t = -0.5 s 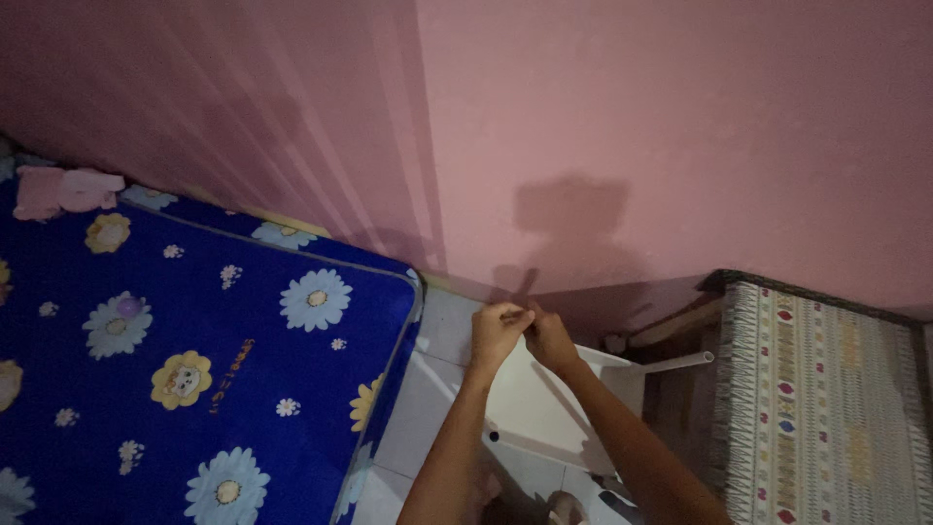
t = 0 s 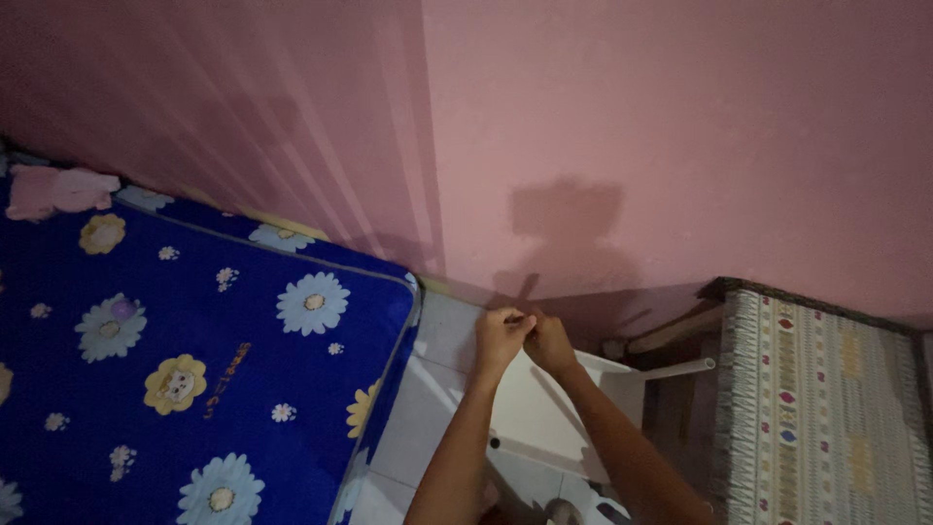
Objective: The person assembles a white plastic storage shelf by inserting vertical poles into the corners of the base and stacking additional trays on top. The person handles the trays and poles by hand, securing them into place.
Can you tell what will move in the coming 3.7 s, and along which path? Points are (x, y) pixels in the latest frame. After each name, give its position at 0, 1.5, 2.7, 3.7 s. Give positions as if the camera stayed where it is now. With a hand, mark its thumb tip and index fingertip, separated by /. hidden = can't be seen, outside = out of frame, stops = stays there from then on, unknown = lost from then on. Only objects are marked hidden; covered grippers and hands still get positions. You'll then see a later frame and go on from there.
left hand: (533, 319)/(526, 319) (545, 316)/(528, 295) outside outside
right hand: (523, 327)/(520, 320) (528, 351)/(536, 309) outside outside

